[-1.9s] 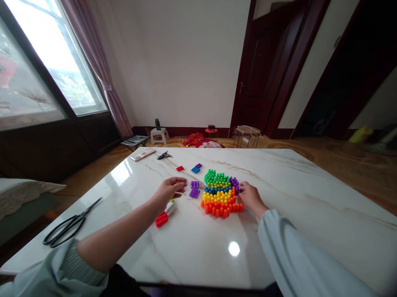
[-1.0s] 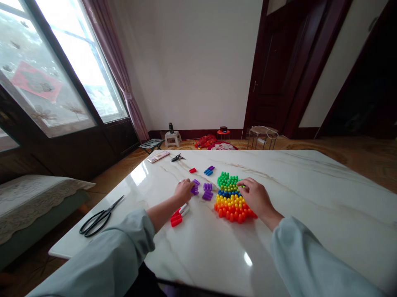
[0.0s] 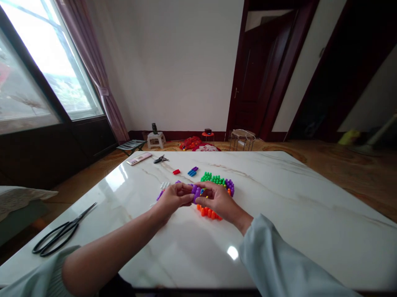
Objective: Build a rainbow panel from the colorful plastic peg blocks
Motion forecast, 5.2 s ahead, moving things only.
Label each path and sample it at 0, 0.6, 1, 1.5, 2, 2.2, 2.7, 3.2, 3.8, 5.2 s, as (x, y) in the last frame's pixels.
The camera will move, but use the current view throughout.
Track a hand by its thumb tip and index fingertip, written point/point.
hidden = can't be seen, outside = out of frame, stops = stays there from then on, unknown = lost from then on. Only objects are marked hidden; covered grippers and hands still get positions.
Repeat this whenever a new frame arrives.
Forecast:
purple peg block: (197, 192) (238, 176) (238, 190) (234, 192) stops
purple peg block: (161, 195) (161, 195) (162, 195) (163, 195) (164, 195) (165, 195) (179, 188) (191, 191) (217, 174) (224, 177)
left hand: (199, 195)/(193, 191) (196, 192)/(194, 190) (192, 190)/(191, 190) (177, 183)/(177, 177) (163, 201)/(169, 195) (164, 201)/(169, 197) (185, 192)/(182, 184) (193, 193)/(192, 188) (194, 192)/(193, 190) (184, 189)/(184, 187)
right hand: (195, 201)/(194, 186) (232, 182)/(235, 176) (238, 196)/(237, 190) (241, 193)/(239, 184) (223, 184)/(218, 178) (220, 185)/(215, 180) (199, 198)/(196, 187) (192, 194)/(191, 184) (216, 179)/(218, 170) (226, 173)/(223, 174)

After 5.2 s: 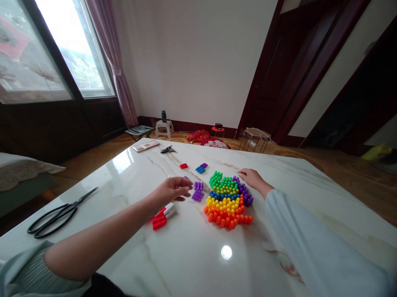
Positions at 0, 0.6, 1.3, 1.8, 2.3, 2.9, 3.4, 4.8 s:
purple peg block: (203, 166) (203, 166) (203, 166) (201, 173) (195, 181) (208, 197) (257, 194) hidden
left hand: (193, 191)/(192, 187) (179, 190)/(182, 183) (205, 173)/(206, 161) (199, 179)/(204, 175) (193, 186)/(199, 183) (209, 195)/(206, 184) (210, 195)/(205, 186) (191, 214)/(197, 211)
right hand: (238, 176)/(235, 177) (225, 189)/(226, 184) (237, 195)/(236, 189) (241, 196)/(237, 191) (230, 192)/(228, 186) (213, 195)/(213, 194) (259, 193)/(257, 187) (229, 197)/(226, 195)

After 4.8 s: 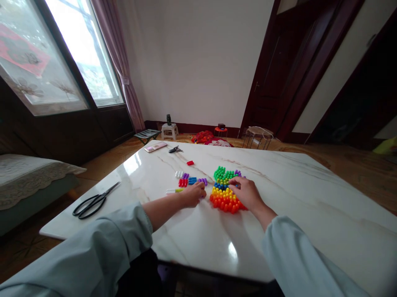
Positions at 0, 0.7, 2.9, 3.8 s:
purple peg block: hidden (207, 190) (251, 195) (251, 195)
purple peg block: (202, 181) (202, 181) (202, 181) (202, 192)
left hand: (199, 201)/(204, 199) (206, 192)/(212, 184) (194, 187)/(201, 179) (198, 195)/(204, 191)
right hand: (231, 186)/(228, 184) (215, 194)/(211, 187) (254, 199)/(255, 197) (232, 191)/(229, 190)

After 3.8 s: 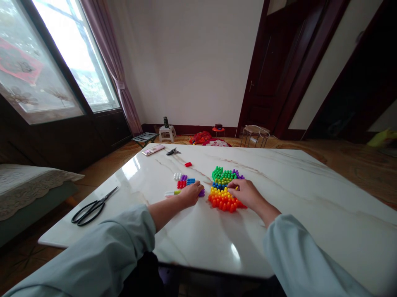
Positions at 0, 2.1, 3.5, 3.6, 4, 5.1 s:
purple peg block: (201, 192) (255, 200) hidden hidden (252, 201) (252, 201)
purple peg block: (184, 177) (184, 177) hidden hidden (189, 186) (202, 178)
red peg block: (182, 185) (182, 185) hidden hidden hidden (207, 187)
left hand: (197, 196)/(203, 192) (212, 195)/(213, 191) (185, 187)/(191, 180) (184, 188)/(191, 182) (185, 191)/(193, 184) (207, 177)/(204, 174)
right hand: (230, 190)/(227, 189) (257, 201)/(257, 201) (232, 191)/(231, 191) (232, 191)/(230, 191) (206, 216)/(203, 213) (213, 187)/(214, 182)

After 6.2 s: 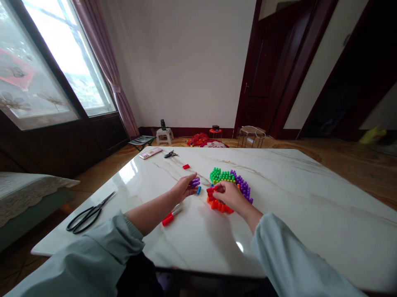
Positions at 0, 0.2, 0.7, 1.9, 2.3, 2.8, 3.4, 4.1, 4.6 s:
purple peg block: (195, 182) (194, 182) (202, 184) (202, 193) (203, 192) (204, 192) hidden hidden (201, 188)
blue peg block: (198, 191) (198, 191) hidden (193, 192) (191, 192) (190, 185) (199, 183) (199, 191) (236, 175)
red peg block: (212, 192) (205, 206) (193, 200) (193, 200) (193, 200) (197, 189) (200, 195) (190, 198) (190, 198)
left hand: (197, 174)/(198, 179) (196, 177)/(198, 178) (206, 185)/(206, 180) (190, 193)/(193, 190) (190, 193)/(190, 192) (190, 182)/(188, 183) (199, 180)/(196, 181) (206, 188)/(203, 190) (199, 197)/(200, 195)
right hand: (214, 196)/(213, 191) (207, 207)/(205, 203) (207, 187)/(207, 185) (207, 200)/(204, 200) (208, 200)/(204, 202) (208, 196)/(205, 196) (201, 195)/(199, 194) (202, 191)/(196, 188) (238, 177)/(239, 176)

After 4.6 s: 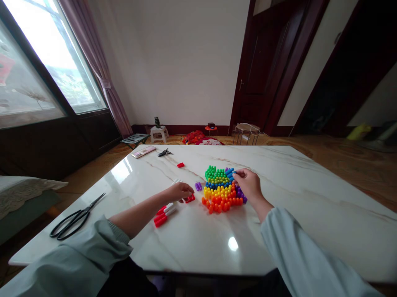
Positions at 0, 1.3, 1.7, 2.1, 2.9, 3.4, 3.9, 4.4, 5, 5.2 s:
purple peg block: (198, 186) (198, 186) (198, 186) (198, 186) (191, 186) (198, 187) (198, 188) (208, 182) (249, 191) (245, 191)
blue peg block: (230, 173) (205, 182) (203, 180) (204, 184) stops
left hand: (193, 196)/(194, 194) (190, 203)/(197, 195) (189, 203)/(197, 194) (190, 203)/(197, 194) (191, 201)/(195, 194) (193, 187)/(196, 186) (204, 186)/(198, 184) (205, 187)/(204, 182) (200, 185)/(197, 182) (196, 183)/(194, 179)
right hand: (233, 174)/(234, 174) (209, 178)/(207, 178) (207, 178)/(206, 178) (208, 180)/(206, 181) (224, 161)/(221, 159) (205, 189)/(202, 183) (198, 191)/(198, 187) (210, 184)/(208, 180) (251, 196)/(249, 191) (250, 196)/(246, 190)

